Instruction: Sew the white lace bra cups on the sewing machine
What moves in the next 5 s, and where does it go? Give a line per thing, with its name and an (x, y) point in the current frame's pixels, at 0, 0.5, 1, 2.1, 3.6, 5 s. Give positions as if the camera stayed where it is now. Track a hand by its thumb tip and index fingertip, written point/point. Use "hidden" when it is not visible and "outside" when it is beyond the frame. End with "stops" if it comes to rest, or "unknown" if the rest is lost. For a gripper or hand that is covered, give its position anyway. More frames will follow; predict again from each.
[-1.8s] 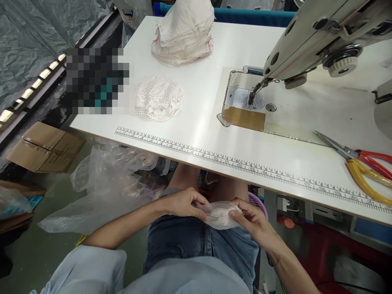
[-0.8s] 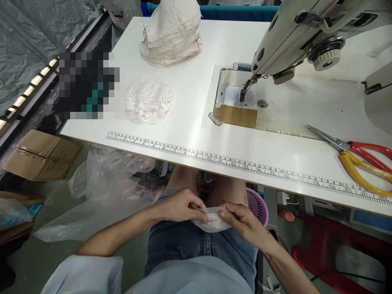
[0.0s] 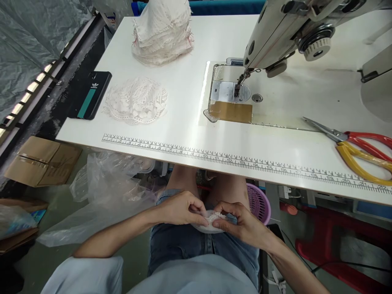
white lace cup with mesh lining: (211, 222) (212, 219) (209, 220) (212, 224) (225, 218) (216, 221)
red and yellow handled scissors: (345, 140) (345, 140) (345, 140) (345, 140) (366, 139) (258, 231)
left hand: (212, 224)/(207, 224) (209, 224)/(206, 223) (210, 223)/(210, 222) (218, 225)/(212, 221) (236, 218)/(224, 214) (224, 216)/(212, 211)
right hand: (212, 220)/(213, 223) (215, 219)/(216, 223) (213, 221)/(213, 221) (215, 220)/(217, 224) outside (257, 241)/(249, 222)

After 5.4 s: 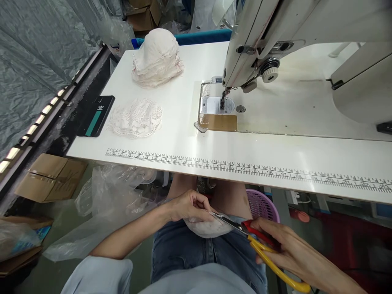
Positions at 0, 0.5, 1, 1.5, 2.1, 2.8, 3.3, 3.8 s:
white lace cup with mesh lining: (208, 225) (208, 224) (208, 224) (208, 223) (208, 223) (209, 225) (206, 219) (189, 209)
red and yellow handled scissors: (251, 234) (248, 231) (250, 231) (248, 229) (248, 231) (249, 233) (286, 195) (332, 147)
left hand: (216, 221)/(210, 216) (215, 219)/(210, 216) (215, 218)/(210, 216) (216, 218)/(209, 216) (214, 220)/(210, 218) (215, 223)/(211, 220) (212, 214)/(207, 212) (194, 209)/(194, 205)
right hand: (256, 246)/(248, 231) (250, 242)/(243, 230) (249, 245)/(246, 230) (247, 243)/(244, 230) (246, 243)/(246, 236) (245, 245)/(249, 241) unknown

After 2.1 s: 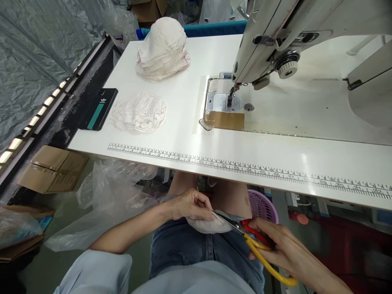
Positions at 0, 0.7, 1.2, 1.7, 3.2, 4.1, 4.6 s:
white lace cup with mesh lining: (210, 223) (211, 225) (208, 218) (191, 208) hidden hidden hidden
red and yellow handled scissors: (247, 231) (248, 233) (290, 200) (354, 149) stops
white lace piece: hidden hidden hidden hidden (141, 109) (88, 105) (75, 108)
white lace piece: hidden hidden hidden hidden hidden (136, 110) (320, 63)
left hand: (217, 220)/(212, 218) (217, 224)/(212, 219) (215, 214)/(209, 211) (197, 208)/(197, 204) (147, 119)/(150, 125) (36, 78)/(49, 89) (23, 69)/(32, 70)

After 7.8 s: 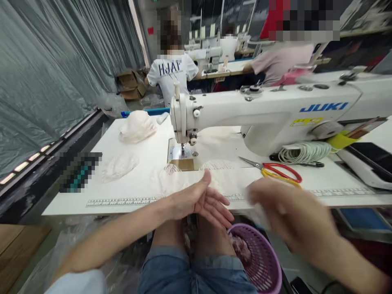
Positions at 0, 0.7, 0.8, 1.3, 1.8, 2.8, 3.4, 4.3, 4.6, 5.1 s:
sheer white mesh piece: (257, 211) (190, 237) (192, 237) (194, 230) (194, 232) (228, 220) (223, 178) hidden hidden (227, 148)
sheer white mesh piece: hidden hidden hidden hidden hidden hidden (223, 150) (241, 165) (239, 168) (263, 159)
left hand: (216, 167)/(235, 203) (182, 226)/(189, 222) (184, 238)/(188, 226) (184, 246)/(189, 245) (184, 248)/(188, 243) (209, 193)/(210, 201) (220, 180)/(220, 163) unknown
right hand: (246, 208)/(233, 210) (189, 227)/(195, 234) (188, 222)/(196, 237) (191, 210)/(195, 223) (178, 222)/(185, 217) (237, 187)/(243, 197) (221, 141)/(222, 142) (276, 183)/(261, 187) (262, 180)/(252, 182) (296, 171)/(287, 172)

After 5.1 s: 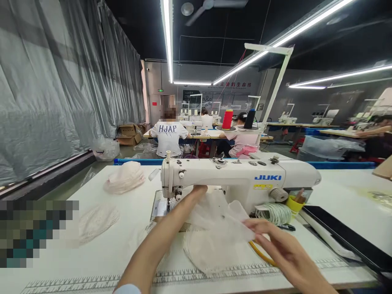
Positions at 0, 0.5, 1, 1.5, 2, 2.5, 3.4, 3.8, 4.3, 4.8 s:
white lace piece: (142, 241) (142, 241) (142, 241) (142, 241) (142, 241) (142, 241) (154, 244) (152, 241) (147, 236) (144, 241)
white lace piece: (211, 252) (211, 252) (211, 252) (211, 252) (211, 252) (211, 252) (211, 252) (203, 242) (220, 230) (220, 230)
sheer white mesh piece: (233, 222) (208, 273) outside outside outside (125, 288) (154, 247) (148, 248) (143, 245) (140, 251)
left hand: (218, 180)/(218, 178) (230, 293)/(223, 218) outside outside outside (138, 238)/(136, 249) (150, 223)/(145, 227) (152, 219)/(149, 223) (151, 213)/(150, 220) (148, 216)/(143, 221)

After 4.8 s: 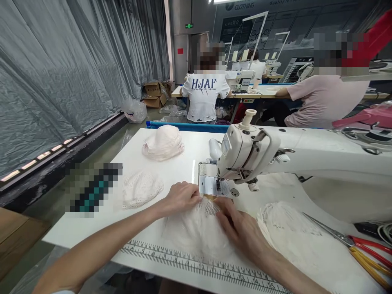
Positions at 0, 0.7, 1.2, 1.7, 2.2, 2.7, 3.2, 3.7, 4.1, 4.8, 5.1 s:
white lace piece: (199, 226) (221, 210) (218, 209) (223, 202) (223, 197) (229, 197) (228, 195) (226, 194) (226, 194) (218, 178) (218, 177)
sheer white mesh piece: (196, 237) (220, 231) (216, 230) (220, 223) (219, 210) (224, 207) (225, 204) (224, 203) (224, 203) (217, 184) (218, 184)
left hand: (199, 197)/(194, 202) (212, 194)/(215, 192) (215, 195)/(215, 190) unknown
right hand: (221, 212)/(214, 205) (237, 202)/(231, 203) (232, 211)/(225, 205) (230, 209)/(225, 202) (231, 227)/(225, 202) (234, 207)/(232, 207) (241, 212)/(233, 219) (237, 219)/(233, 225) (235, 228)/(234, 229) (231, 206)/(225, 189) (231, 208)/(226, 193)

